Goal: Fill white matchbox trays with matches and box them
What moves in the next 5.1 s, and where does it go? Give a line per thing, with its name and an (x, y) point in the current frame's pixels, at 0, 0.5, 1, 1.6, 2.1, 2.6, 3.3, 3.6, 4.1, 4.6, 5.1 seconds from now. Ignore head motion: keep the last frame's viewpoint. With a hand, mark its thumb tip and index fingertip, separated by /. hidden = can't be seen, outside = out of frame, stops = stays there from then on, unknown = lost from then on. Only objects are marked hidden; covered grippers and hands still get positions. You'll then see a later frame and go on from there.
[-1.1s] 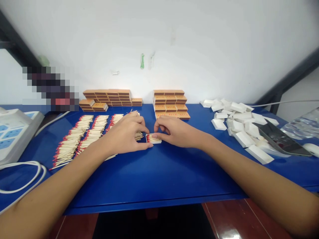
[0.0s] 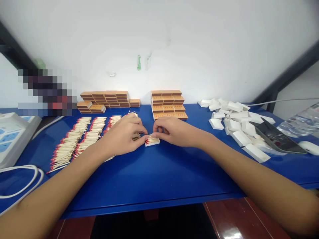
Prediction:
white tray filled with matches: (152, 140) (152, 140) (151, 142) (152, 142) (151, 141) (154, 138) (165, 119) (162, 111) (158, 113) (160, 117) (157, 119)
orange matchbox sleeve: (97, 107) (97, 107) (97, 107) (97, 107) (97, 107) (98, 107) (135, 119) (145, 119) (143, 116) (144, 117) (149, 120)
left hand: (149, 137)/(148, 138) (150, 139)/(148, 139) (148, 138)/(148, 138) (149, 140)/(148, 139) (132, 118)/(131, 120) (101, 101)/(102, 110) (139, 124)/(136, 119) (148, 125)/(146, 117) (147, 124)/(143, 115) (146, 125)/(143, 116) (152, 127)/(147, 116)
right hand: (152, 136)/(158, 137) (152, 137)/(158, 137) (152, 140)/(158, 138) (150, 142)/(156, 140) (151, 151)/(155, 140) (159, 145)/(158, 136) (168, 125)/(169, 118) (163, 117)/(164, 111) (161, 121)/(159, 112) (162, 126)/(156, 114) (153, 127)/(147, 113)

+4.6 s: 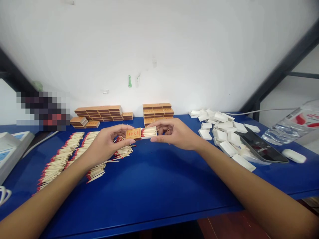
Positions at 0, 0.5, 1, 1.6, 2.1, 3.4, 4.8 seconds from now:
orange matchbox sleeve: (133, 133) (138, 136) (139, 135) (137, 134) (141, 141) (142, 143) (140, 138)
left hand: (136, 140)/(134, 131) (141, 144)/(137, 131) (142, 143)/(138, 129) (139, 143)/(136, 130) (141, 148)/(140, 134) (142, 149)/(143, 138) (141, 147)/(138, 132)
right hand: (150, 142)/(146, 130) (141, 143)/(138, 129) (139, 142)/(142, 121) (145, 135)/(143, 126) (149, 142)/(148, 142) (152, 140)/(154, 146) (142, 139)/(140, 129)

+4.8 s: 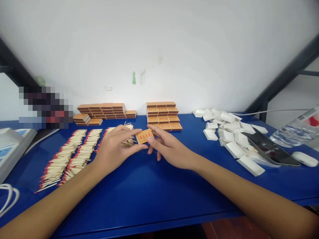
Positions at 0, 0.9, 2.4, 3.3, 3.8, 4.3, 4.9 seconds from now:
orange matchbox sleeve: (145, 137) (152, 119) stops
left hand: (145, 145)/(143, 130) (133, 132)/(131, 124) (135, 135)/(135, 131) (153, 121)/(145, 127) stops
right hand: (147, 137)/(144, 127) (155, 122)/(155, 115) (153, 127)/(145, 121) (174, 121)/(179, 123) (164, 121)/(165, 123) (175, 116)/(179, 119) (172, 121)/(179, 122)

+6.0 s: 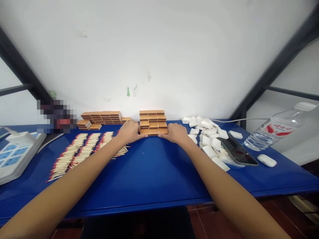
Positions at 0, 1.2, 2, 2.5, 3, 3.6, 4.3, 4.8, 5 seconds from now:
orange matchbox sleeve: (83, 123) (83, 123) (85, 123) (98, 120) (143, 160) (136, 163) stops
white matchbox tray: (193, 139) (193, 139) (193, 139) (193, 139) (193, 139) (134, 141) (119, 126) (120, 127) (122, 128)
left hand: (148, 134)/(137, 134) (117, 118)/(116, 118) (94, 122)/(80, 122) (104, 121)/(96, 115) (143, 164)/(144, 149) (131, 151)/(133, 134) (117, 131)/(116, 122) (118, 132)/(118, 124) (119, 133)/(119, 125)
right hand: (159, 135)/(168, 130) (171, 125)/(172, 126) (172, 125)/(176, 127) (182, 120)/(186, 122) (186, 134)/(198, 137) (137, 147)/(140, 147) (120, 154)/(126, 148) (121, 153)/(124, 150) (122, 152)/(125, 151)

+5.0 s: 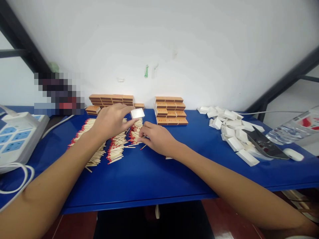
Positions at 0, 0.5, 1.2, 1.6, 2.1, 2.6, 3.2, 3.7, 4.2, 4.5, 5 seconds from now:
white matchbox tray: (138, 114) (140, 117) (141, 116) (142, 119) (149, 131) (150, 133) (149, 133) (148, 133) (145, 125) stops
small bunch of red-tipped matches: (141, 139) (148, 132) (147, 136) (153, 130) (152, 129) (151, 134) (150, 134) (150, 135) (145, 127) stops
left hand: (136, 118)/(134, 110) (139, 122)/(137, 114) (139, 122)/(137, 113) (141, 125)/(138, 116) (147, 137)/(146, 127) (146, 139)/(147, 129) (149, 141)/(147, 128) (148, 138)/(147, 127) (143, 131)/(141, 120) stops
right hand: (139, 139)/(142, 139) (151, 132)/(154, 133) (147, 137)/(150, 139) (155, 133)/(159, 135) (155, 133)/(157, 133) (155, 135)/(157, 136) (155, 135)/(155, 135) (153, 131)/(157, 133) (149, 146)/(149, 148) (149, 147)/(153, 149) (147, 141)/(147, 143)

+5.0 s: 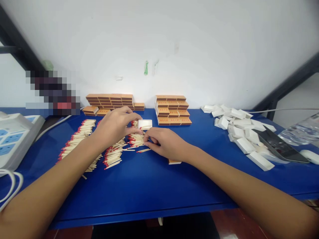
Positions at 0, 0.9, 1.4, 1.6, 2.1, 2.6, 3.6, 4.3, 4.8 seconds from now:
white matchbox tray: (145, 124) (144, 125) (144, 125) (144, 127) (149, 129) stops
few red-tipped matches: (144, 151) (142, 151) (143, 148) (147, 134) (149, 127) (150, 129) stops
left hand: (142, 131)/(140, 119) (141, 131)/(139, 119) (140, 133)/(139, 120) (141, 133)/(140, 121) (146, 137)/(144, 125) (147, 137)/(145, 126) (149, 138)/(145, 127) stops
right hand: (147, 144)/(147, 145) (146, 153)/(148, 152) (148, 147)/(150, 148) (152, 133)/(154, 134) (153, 126)/(156, 127) (156, 127)/(156, 128) (152, 130)/(157, 129) (152, 129)/(154, 130) (153, 127)/(156, 128)

